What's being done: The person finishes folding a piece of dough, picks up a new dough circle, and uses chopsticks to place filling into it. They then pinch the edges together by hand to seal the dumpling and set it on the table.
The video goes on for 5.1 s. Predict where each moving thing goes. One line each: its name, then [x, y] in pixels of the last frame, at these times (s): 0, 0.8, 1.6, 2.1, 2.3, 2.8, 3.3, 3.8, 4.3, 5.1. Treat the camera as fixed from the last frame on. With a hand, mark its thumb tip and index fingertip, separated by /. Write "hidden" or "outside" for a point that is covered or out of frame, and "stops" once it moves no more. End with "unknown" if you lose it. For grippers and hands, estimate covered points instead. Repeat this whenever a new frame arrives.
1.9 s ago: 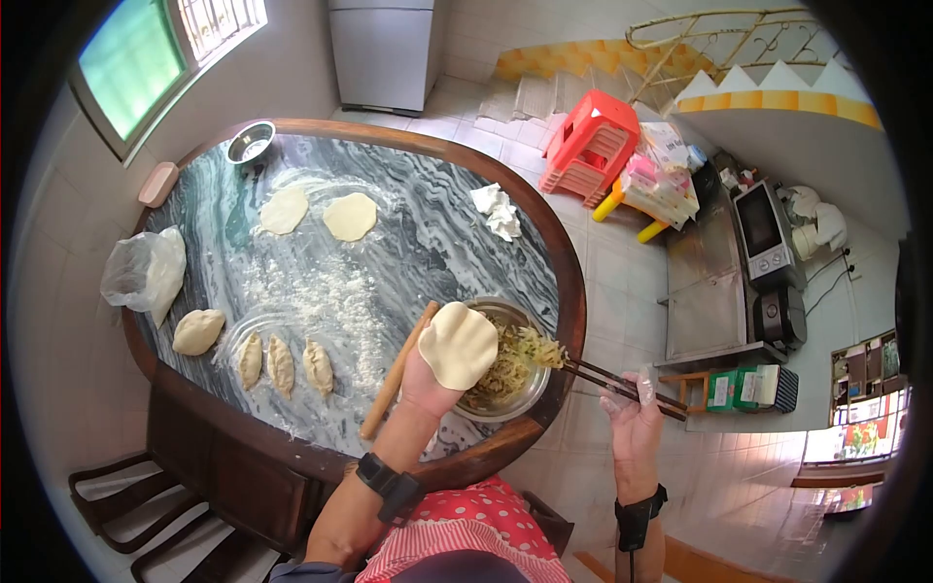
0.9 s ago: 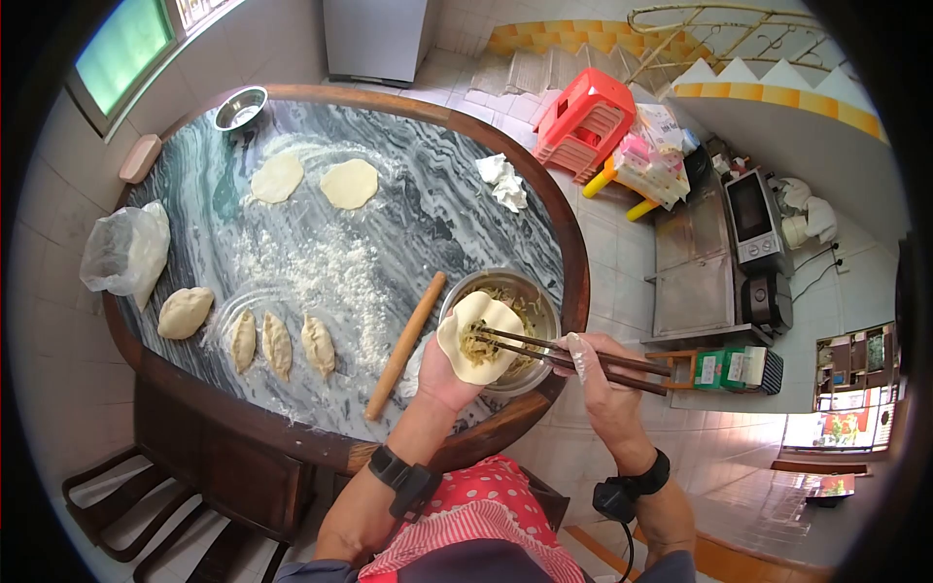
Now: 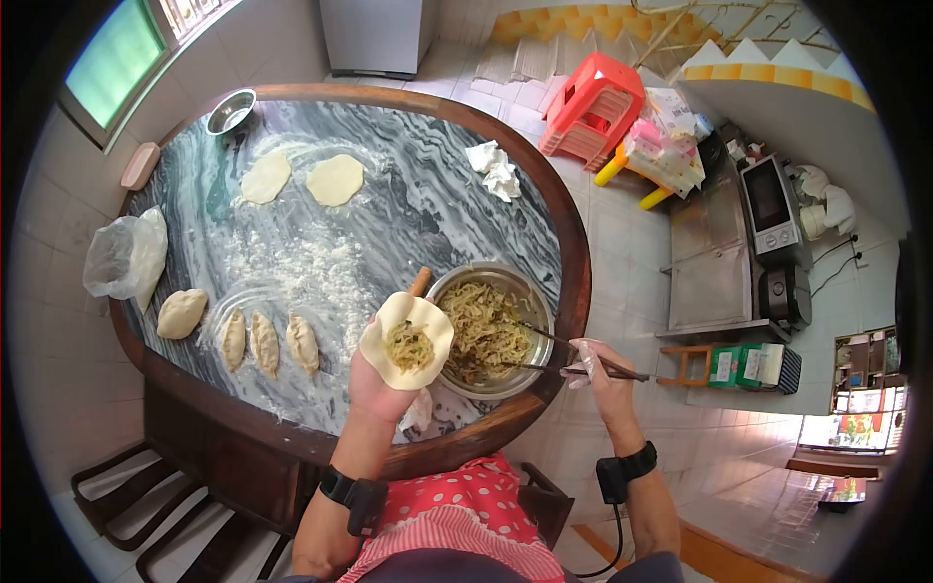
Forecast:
round dough wrapper with vegetable filling (dumpling): [407, 341] [415, 346] [441, 339] [482, 341] [475, 340] [468, 340] [452, 332] [439, 327] [429, 327] [407, 328]
pair of dark wooden chopsticks: [580, 360] [564, 353] [602, 362] [585, 366] [584, 381] [564, 374] [560, 370] [559, 373] [586, 364] [583, 357]
left hand: [382, 312]/[419, 288] [385, 321]/[418, 302] [413, 309]/[443, 287] [453, 308]/[491, 299] [446, 310]/[481, 300] [437, 310]/[475, 297] [425, 301]/[461, 283] [419, 295]/[437, 266] [398, 296]/[432, 272] [375, 297]/[407, 276]
right hand: [587, 349]/[576, 342] [574, 337]/[557, 340] [632, 352]/[611, 353] [618, 352]/[592, 352] [598, 370]/[581, 366] [574, 363]/[557, 358] [579, 366]/[566, 362] [566, 372]/[559, 367] [629, 358]/[609, 354] [590, 344]/[576, 345]

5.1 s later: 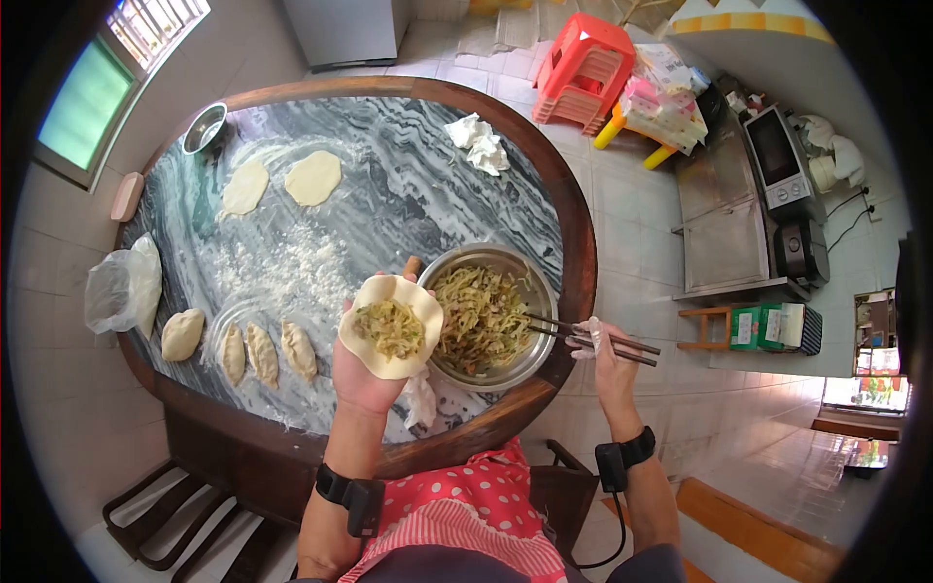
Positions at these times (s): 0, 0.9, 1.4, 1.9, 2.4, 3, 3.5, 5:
round dough wrapper with vegetable filling (dumpling): [391, 326] [375, 341] [376, 344] [434, 341] [443, 344] [379, 348] [391, 349] [459, 318]
pair of dark wooden chopsticks: [590, 338] [565, 385] [561, 359] [619, 357] [576, 358] [553, 352] [581, 350] [574, 375]
left hand: [354, 298]/[384, 271] [332, 320]/[370, 290] [334, 321]/[366, 293] [391, 311]/[432, 288] [400, 313]/[444, 291] [339, 326]/[367, 298] [350, 324]/[388, 296] [416, 288]/[463, 268]
right hand: [596, 323]/[582, 324] [561, 375]/[547, 372] [575, 341]/[559, 347] [666, 339]/[635, 340] [615, 338]/[590, 341] [557, 340]/[542, 340] [599, 329]/[578, 339] [588, 357]/[567, 357]

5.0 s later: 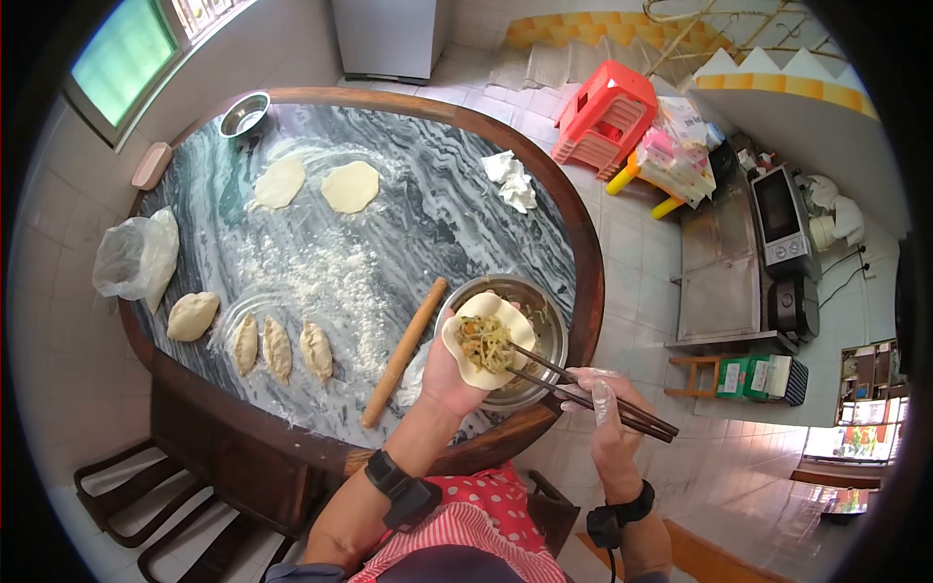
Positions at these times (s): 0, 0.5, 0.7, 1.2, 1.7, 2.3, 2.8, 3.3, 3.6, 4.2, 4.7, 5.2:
round dough wrapper with vegetable filling (dumpling): [487, 340] [481, 337] [477, 336] [470, 334] [464, 331] [464, 332] [462, 338] [463, 335] [463, 338] [468, 341] [463, 340] [452, 332]
pair of dark wooden chopsticks: [590, 396] [582, 383] [573, 394] [555, 418] [572, 408] [559, 426] [559, 423] [553, 417] [545, 408] [526, 393] [518, 394] [530, 399]
left hand: [450, 307]/[497, 295] [441, 302]/[488, 288] [445, 297]/[483, 286] [444, 296]/[480, 289] [433, 296]/[464, 278] [430, 299]/[458, 279] [435, 299]/[462, 288] [430, 299]/[462, 286] [435, 296]/[467, 290] [438, 303]/[476, 286] [438, 301]/[471, 285] [433, 294]/[455, 279]
right hand: [604, 382]/[586, 381] [588, 371]/[572, 372] [578, 381]/[566, 378] [532, 415]/[540, 397] [569, 418]/[575, 402] [540, 431]/[546, 414] [554, 420]/[556, 404] [546, 409]/[548, 397] [542, 400]/[542, 390] [531, 392]/[527, 381] [527, 396]/[526, 384] [539, 405]/[540, 391]

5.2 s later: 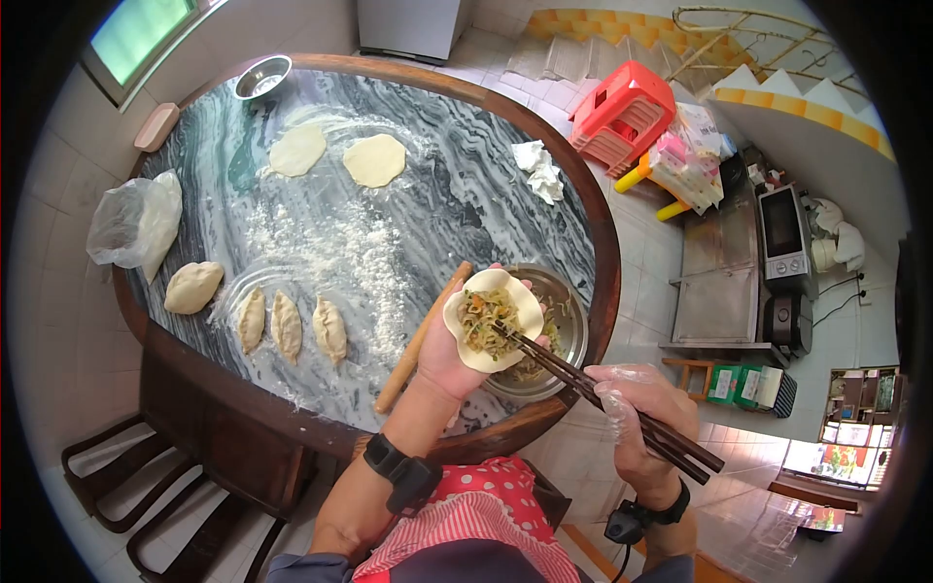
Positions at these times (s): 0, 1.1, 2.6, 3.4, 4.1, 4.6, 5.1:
round dough wrapper with vegetable filling (dumpling): [493, 321] [475, 314] [542, 380] [538, 406] [542, 393] [540, 394] [535, 379]
pair of dark wooden chopsticks: [604, 396] [652, 404] [526, 428] stops
left hand: [475, 280]/[501, 267] [449, 280]/[482, 264] [490, 339]/[543, 305] [473, 362]/[523, 324] [471, 369]/[522, 327] [466, 361]/[518, 321] [469, 349]/[521, 312]
right hand: [597, 401]/[600, 388] [657, 399]/[651, 395] [598, 410]/[580, 401] [575, 459]/[597, 447] [592, 430]/[598, 389] [595, 431]/[602, 411] [592, 414]/[593, 390]

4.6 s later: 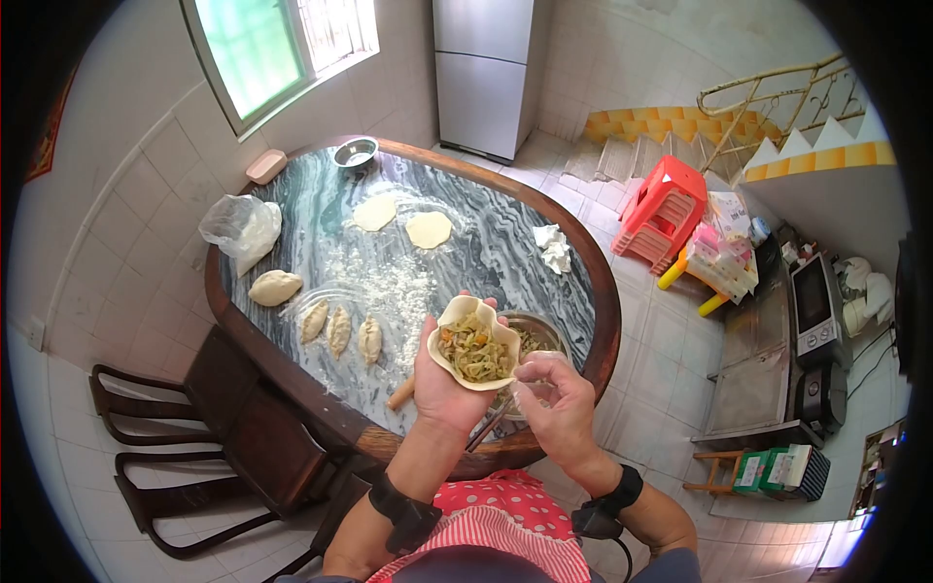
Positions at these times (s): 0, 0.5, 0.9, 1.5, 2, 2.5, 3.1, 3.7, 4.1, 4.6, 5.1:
round dough wrapper with vegetable filling (dumpling): [474, 344] [475, 337] [482, 335] [486, 331] [487, 325] [480, 330] [472, 332] [476, 330] [474, 325] [468, 320] [466, 316]
left hand: [433, 318]/[464, 294] [438, 315]/[469, 292] [444, 311]/[476, 289] [447, 311]/[478, 287] [445, 302]/[480, 281] [433, 306]/[468, 287] [428, 307]/[468, 288] [433, 307]/[473, 288] [435, 305]/[476, 286] [426, 302]/[470, 285] [413, 293]/[464, 277]
right hand: [515, 384]/[521, 369] [517, 375]/[517, 353] [515, 381]/[525, 346] [516, 375]/[523, 363] [529, 354]/[535, 344] [522, 368]/[528, 329] [501, 369]/[511, 342] [512, 363]/[516, 351] [499, 366]/[502, 347] [486, 355]/[491, 343] [504, 336]/[504, 315]

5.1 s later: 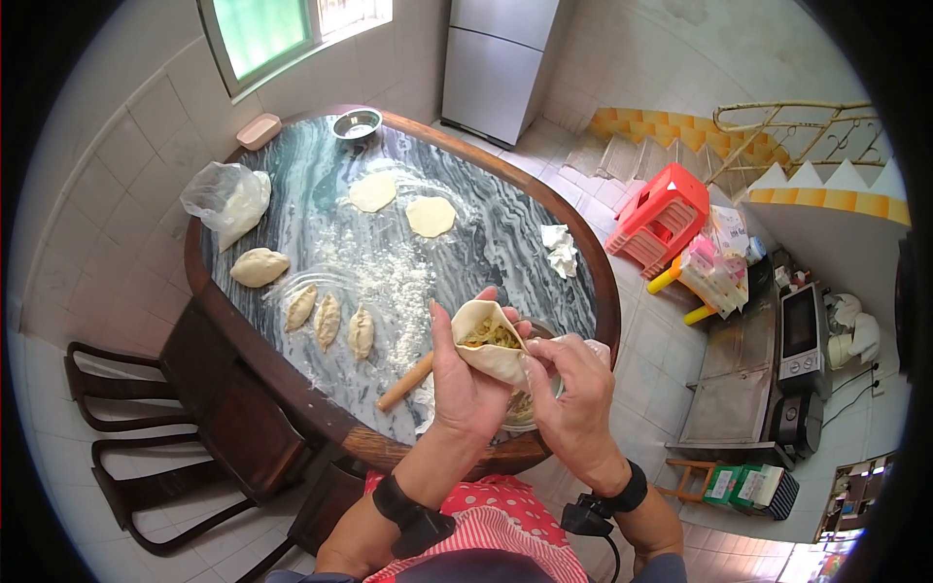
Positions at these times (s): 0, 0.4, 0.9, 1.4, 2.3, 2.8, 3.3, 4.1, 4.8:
round dough wrapper with vegetable filling (dumpling): [490, 341] [495, 346] [489, 348] [479, 350] [474, 350] [473, 356] [474, 355] [465, 357] [467, 373]
left hand: [429, 307]/[489, 293] [432, 316]/[502, 304] [429, 318]/[498, 310] [425, 322]/[492, 314] [427, 325]/[491, 312] [423, 325]/[492, 312] [419, 326]/[492, 310] [411, 328]/[483, 309] [434, 329]/[477, 316]
right hand: [531, 367]/[536, 346] [533, 362]/[534, 346] [507, 370]/[516, 345] [508, 367]/[510, 350] [497, 358]/[498, 346] [484, 355]/[487, 341] [478, 352]/[482, 327] [455, 353]/[457, 331] [458, 345]/[455, 337]

